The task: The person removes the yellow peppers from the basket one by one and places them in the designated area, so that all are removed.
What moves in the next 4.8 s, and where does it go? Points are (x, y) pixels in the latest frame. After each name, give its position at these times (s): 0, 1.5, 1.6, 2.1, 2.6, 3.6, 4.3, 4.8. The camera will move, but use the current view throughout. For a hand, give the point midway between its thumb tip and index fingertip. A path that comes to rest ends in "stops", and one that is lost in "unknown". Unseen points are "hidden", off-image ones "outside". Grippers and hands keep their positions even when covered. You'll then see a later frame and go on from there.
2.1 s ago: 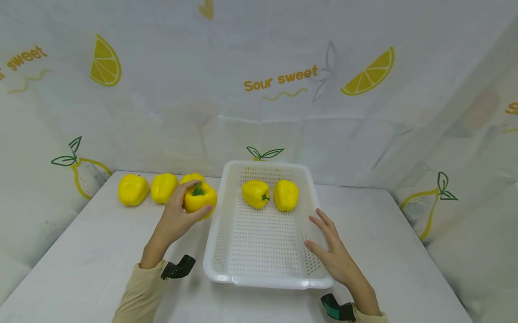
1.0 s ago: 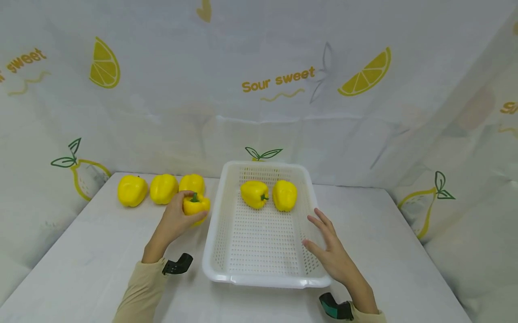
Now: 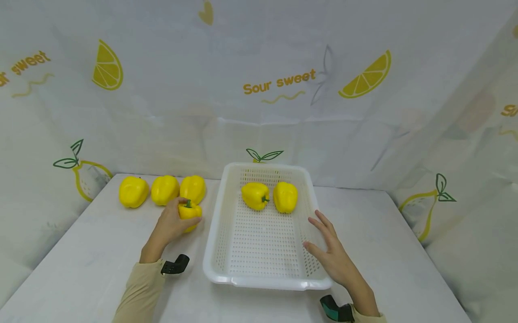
left hand: (196, 209) (189, 215) (189, 215) (190, 214) (188, 213) (183, 202) (194, 199) (205, 199)

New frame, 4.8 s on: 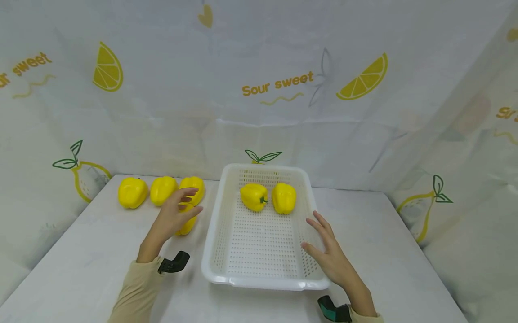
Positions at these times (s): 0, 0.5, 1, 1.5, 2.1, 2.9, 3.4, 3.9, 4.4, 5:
left hand: (204, 200) (217, 193) (226, 188) (234, 181) (252, 182) (265, 189) (264, 194) (263, 192) (263, 196) (267, 199)

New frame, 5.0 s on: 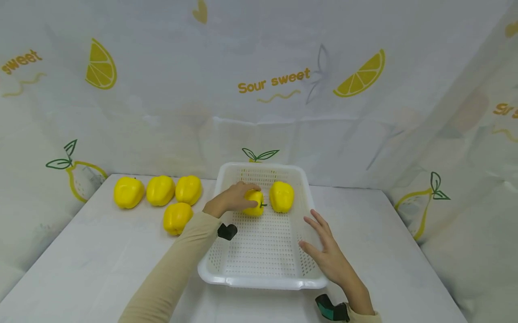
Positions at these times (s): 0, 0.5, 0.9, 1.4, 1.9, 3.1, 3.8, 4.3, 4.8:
yellow bell pepper: (252, 203) (248, 211) (246, 213) (249, 212) (254, 202) (253, 186) (240, 183) (228, 183) (214, 183)
left hand: (264, 198) (265, 209) (263, 213) (262, 211) (266, 199) (262, 183) (248, 180) (235, 179) (222, 178)

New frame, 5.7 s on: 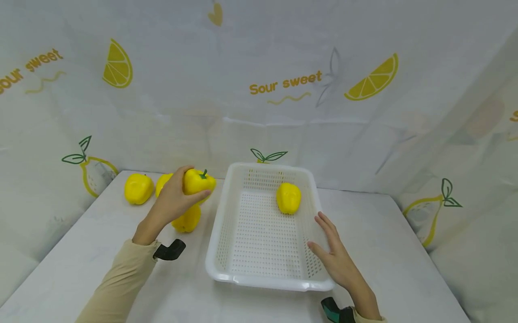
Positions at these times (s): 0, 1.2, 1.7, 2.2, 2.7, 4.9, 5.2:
yellow bell pepper: (198, 185) (167, 192) (162, 199) (159, 206) (158, 211) (157, 217) (157, 217)
left hand: (205, 178) (173, 186) (169, 191) (166, 196) (164, 201) (163, 198) (167, 195)

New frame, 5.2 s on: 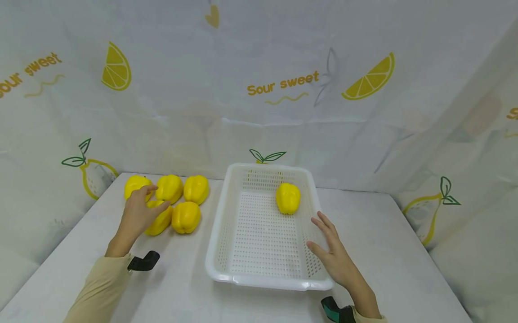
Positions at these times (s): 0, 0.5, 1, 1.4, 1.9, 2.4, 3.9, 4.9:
left hand: (166, 196) (176, 190) (188, 186) (199, 183) (214, 182) (228, 182) (264, 185) (285, 187)

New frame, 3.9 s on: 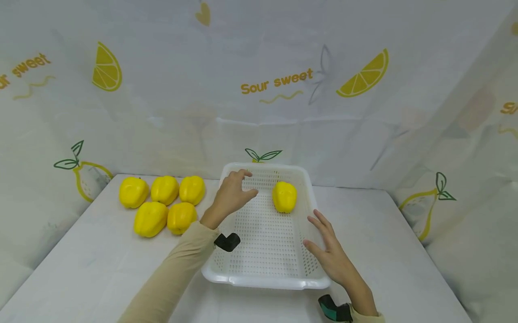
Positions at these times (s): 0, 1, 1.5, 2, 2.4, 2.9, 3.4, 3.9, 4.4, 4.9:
yellow bell pepper: (285, 196) (285, 196) (285, 196) (285, 197) (285, 197) (286, 197) (287, 199) (285, 203) (283, 208) (285, 213)
left hand: (260, 184) (281, 186) (288, 189) (289, 191) (290, 194) (292, 194) (290, 195) (290, 197) (291, 203) (298, 206)

